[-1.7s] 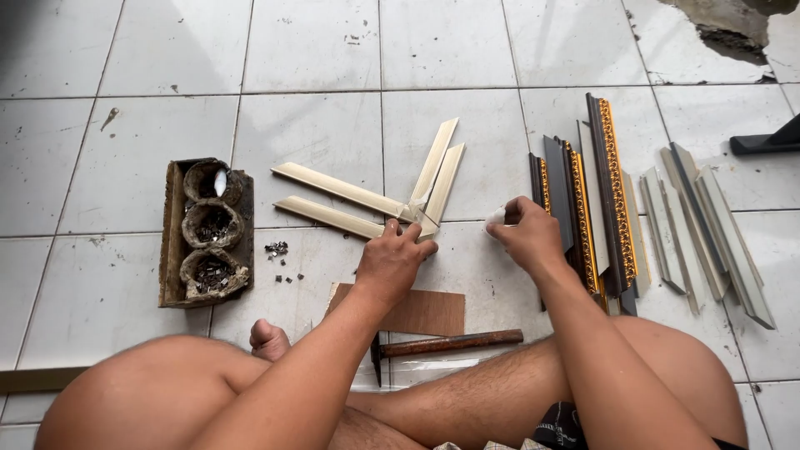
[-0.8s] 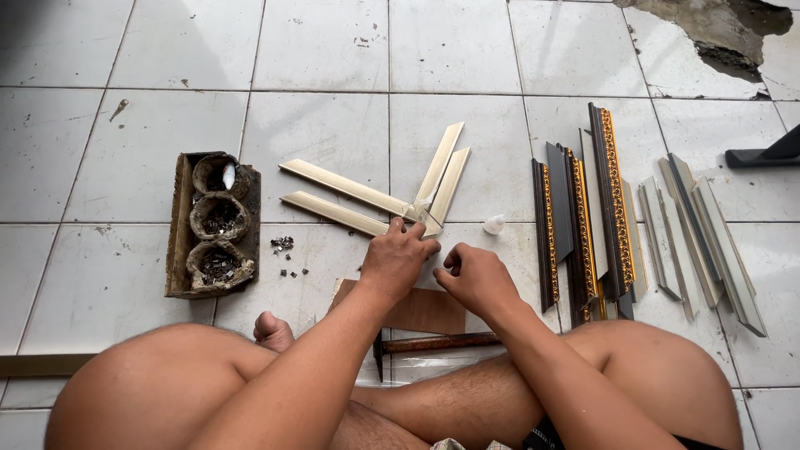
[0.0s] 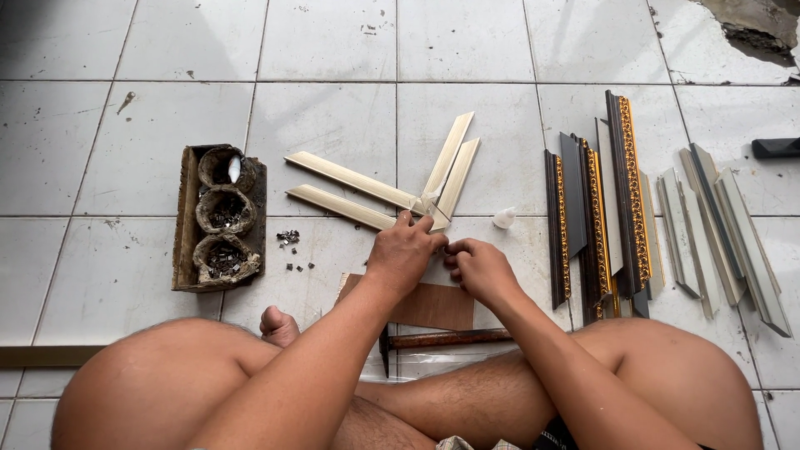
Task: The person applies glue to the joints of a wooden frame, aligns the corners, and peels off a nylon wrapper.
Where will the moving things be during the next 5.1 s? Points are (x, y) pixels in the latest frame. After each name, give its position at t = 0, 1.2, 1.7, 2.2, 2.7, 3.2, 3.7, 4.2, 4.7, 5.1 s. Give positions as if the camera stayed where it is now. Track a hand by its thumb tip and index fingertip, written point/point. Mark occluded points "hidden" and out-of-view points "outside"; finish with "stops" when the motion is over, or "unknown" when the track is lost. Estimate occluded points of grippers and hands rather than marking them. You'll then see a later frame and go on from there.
L-shaped pale gold frame half: (434, 230) (433, 231) (434, 231) (434, 233) (434, 239) (432, 242) (463, 230) (453, 211) (451, 233) (445, 239)
left hand: (428, 243)/(435, 247) (433, 252)/(437, 245) (436, 258)/(446, 233) (439, 260)/(445, 228) (443, 261)/(437, 217) (416, 249)/(414, 231) (456, 204)/(447, 220) (441, 192)/(420, 196) (446, 205)/(431, 194) (439, 204)/(414, 175)
right hand: (461, 263)/(448, 254) (464, 243)/(465, 267) (464, 241)/(466, 264) (463, 241)/(465, 262) (465, 240)/(467, 262) (460, 234)/(455, 245) (467, 214)/(469, 232) (463, 185)/(461, 207) (464, 210)/(463, 203) (464, 221)/(463, 209)

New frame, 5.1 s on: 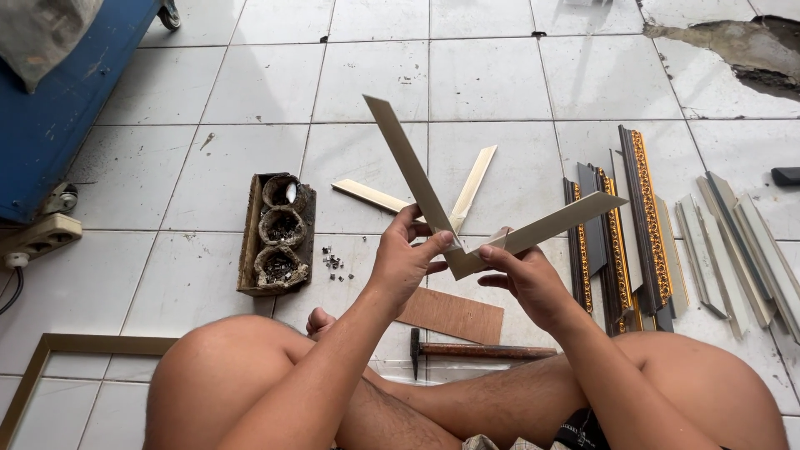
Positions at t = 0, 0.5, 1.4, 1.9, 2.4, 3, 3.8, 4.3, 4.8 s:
small white glue bottle: (523, 243) (523, 243) (523, 243) (523, 243) (539, 235) (498, 272) stops
L-shaped pale gold frame half: (462, 264) (457, 261) (441, 260) (447, 260) (448, 266) stops
left hand: (456, 233)/(436, 209) (444, 227)/(436, 197) (447, 273)/(444, 232) (453, 277)/(451, 239) (448, 276)/(459, 241) stops
right hand: (478, 248)/(479, 238) (476, 249)/(485, 251) (449, 280)/(443, 267) (595, 214)/(593, 220) (526, 236)/(529, 233) (479, 283)/(481, 284) (472, 281)/(479, 286) (468, 278)/(476, 284) (468, 274)/(478, 288)

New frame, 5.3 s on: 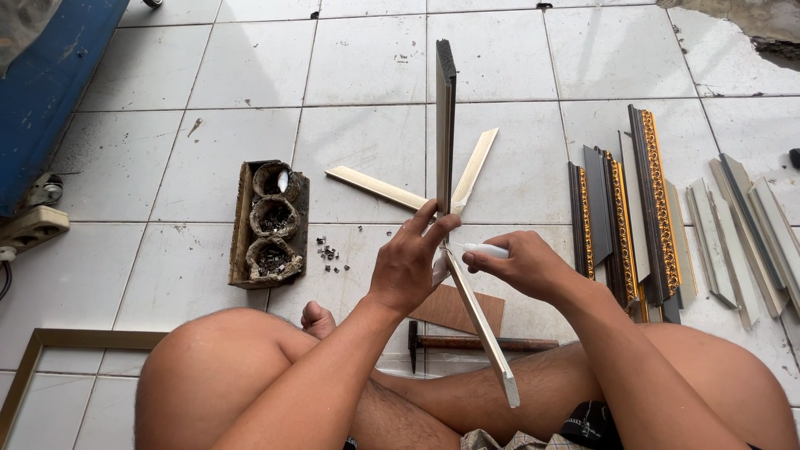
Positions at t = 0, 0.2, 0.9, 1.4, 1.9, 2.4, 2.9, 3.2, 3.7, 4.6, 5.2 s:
small white glue bottle: (488, 251) (487, 252) (486, 251) (485, 251) (491, 249) (514, 218) (507, 218) (492, 222) (500, 234) stops
L-shaped pale gold frame half: (446, 247) (445, 248) (446, 248) (446, 248) (442, 248) (438, 250) (439, 244) (447, 231) stops
left hand: (440, 256)/(456, 224) (440, 257)/(456, 225) (440, 256)/(457, 225) (439, 256)/(456, 224) (438, 256)/(453, 222) (441, 250)/(443, 221) (439, 252)/(439, 218) (422, 245)/(428, 216) (427, 251)/(430, 211) (432, 256)/(430, 215) (439, 257)/(431, 217)
right hand: (463, 252)/(475, 273) (464, 253)/(476, 275) (463, 252)/(480, 277) (462, 252)/(481, 279) (470, 247)/(480, 273) (507, 205)/(495, 225) (499, 205)/(488, 227) (480, 219)/(475, 244) (475, 231)/(482, 251) (477, 235)/(488, 259) (474, 234)/(489, 262)

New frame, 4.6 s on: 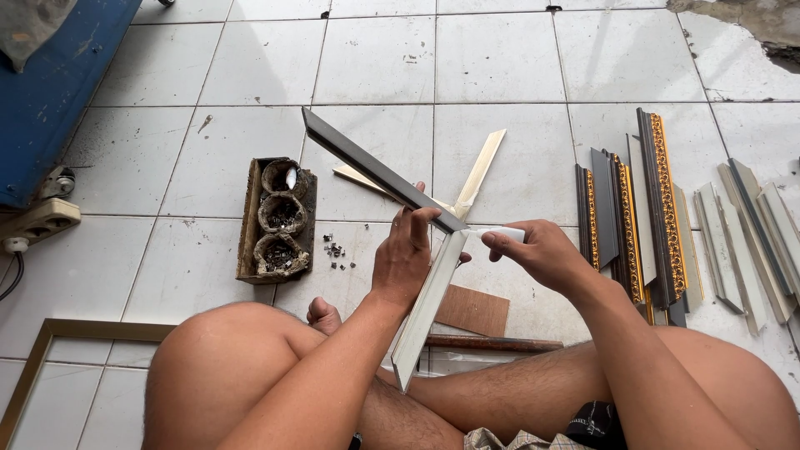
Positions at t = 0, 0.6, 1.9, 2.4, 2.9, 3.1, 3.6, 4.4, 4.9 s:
small white glue bottle: (505, 235) (504, 235) (505, 234) (505, 234) (504, 234) (504, 234) (516, 219) (517, 250) hidden
left hand: (439, 255)/(438, 214) (446, 256)/(439, 216) (434, 246)/(441, 209) (421, 240)/(442, 208) (417, 240)/(442, 209) (417, 239)/(442, 208) (433, 242)/(429, 208) (456, 254)/(433, 212) (434, 248)/(444, 222)
right hand: (484, 235)/(494, 259) (481, 233)/(496, 262) (480, 230)/(496, 262) (481, 229)/(498, 260) (481, 230)/(497, 260) (483, 229)/(497, 259) (509, 224)/(517, 214) (551, 198)/(555, 178) (459, 226)/(482, 204)

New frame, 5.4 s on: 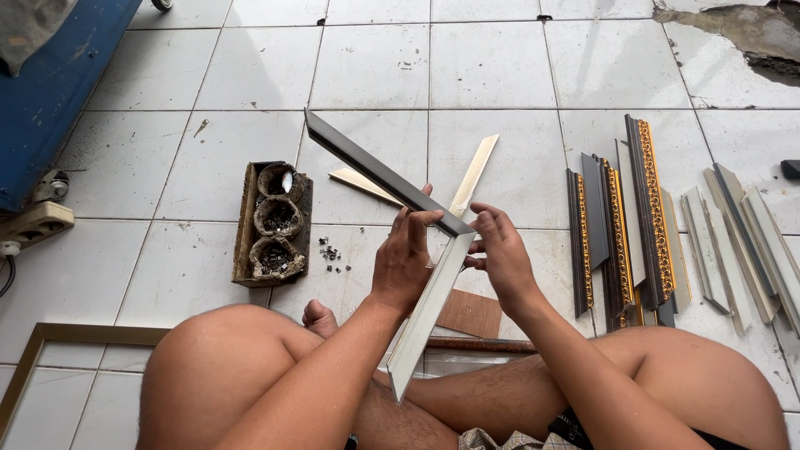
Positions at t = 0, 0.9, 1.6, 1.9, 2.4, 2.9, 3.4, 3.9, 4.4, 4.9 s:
L-shaped pale gold frame half: (464, 234) (446, 228) (456, 248) (461, 255) (459, 254) (460, 254) (460, 254) (463, 254) (462, 254) (455, 246)
left hand: (423, 248)/(437, 222) (458, 250)/(424, 221) (446, 211)/(416, 198) (417, 202)/(418, 213) (414, 201)/(414, 213) (422, 211)/(413, 223) (423, 212)/(414, 226) (422, 212)/(417, 224) (424, 214)/(417, 226) (406, 202)/(411, 208)
right hand: (480, 210)/(472, 207) (492, 212)/(476, 237) (501, 206)/(481, 220) (499, 206)/(474, 220) (497, 206)/(473, 220) (488, 213)/(482, 227) (485, 214)/(487, 230) (488, 214)/(490, 230) (488, 214)/(488, 230) (494, 208)/(478, 233)

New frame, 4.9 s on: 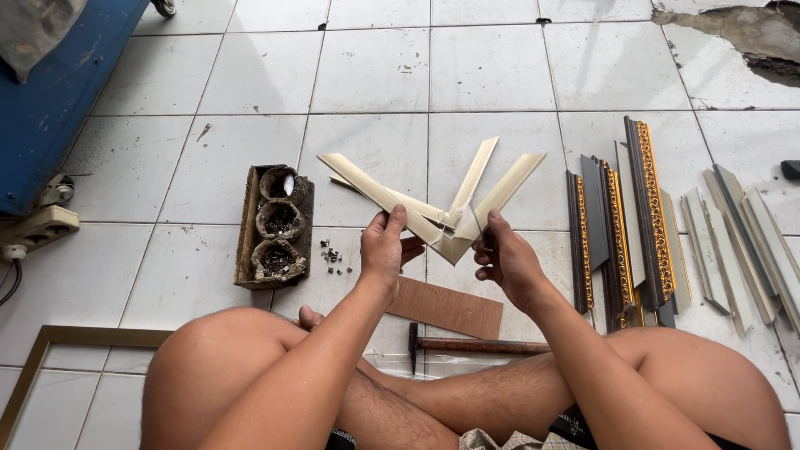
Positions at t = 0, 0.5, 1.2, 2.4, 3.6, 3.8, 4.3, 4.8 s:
L-shaped pale gold frame half: (452, 249) (455, 230) (469, 221) (470, 224) (458, 240) (460, 243) (459, 249) (446, 218)
left hand: (403, 205)/(408, 211) (413, 216)/(408, 214) (408, 250)/(409, 227) (417, 237)/(405, 227) (427, 217)/(416, 212) (430, 215)/(420, 210) (428, 214)/(417, 209) (415, 214)/(407, 212)
right hand: (491, 211)/(475, 236) (462, 242)/(456, 228) (471, 231)/(469, 216) (473, 232)/(470, 217) (434, 240)/(452, 256) (456, 231)/(463, 254) (490, 214)/(482, 231) (462, 253)/(449, 233)

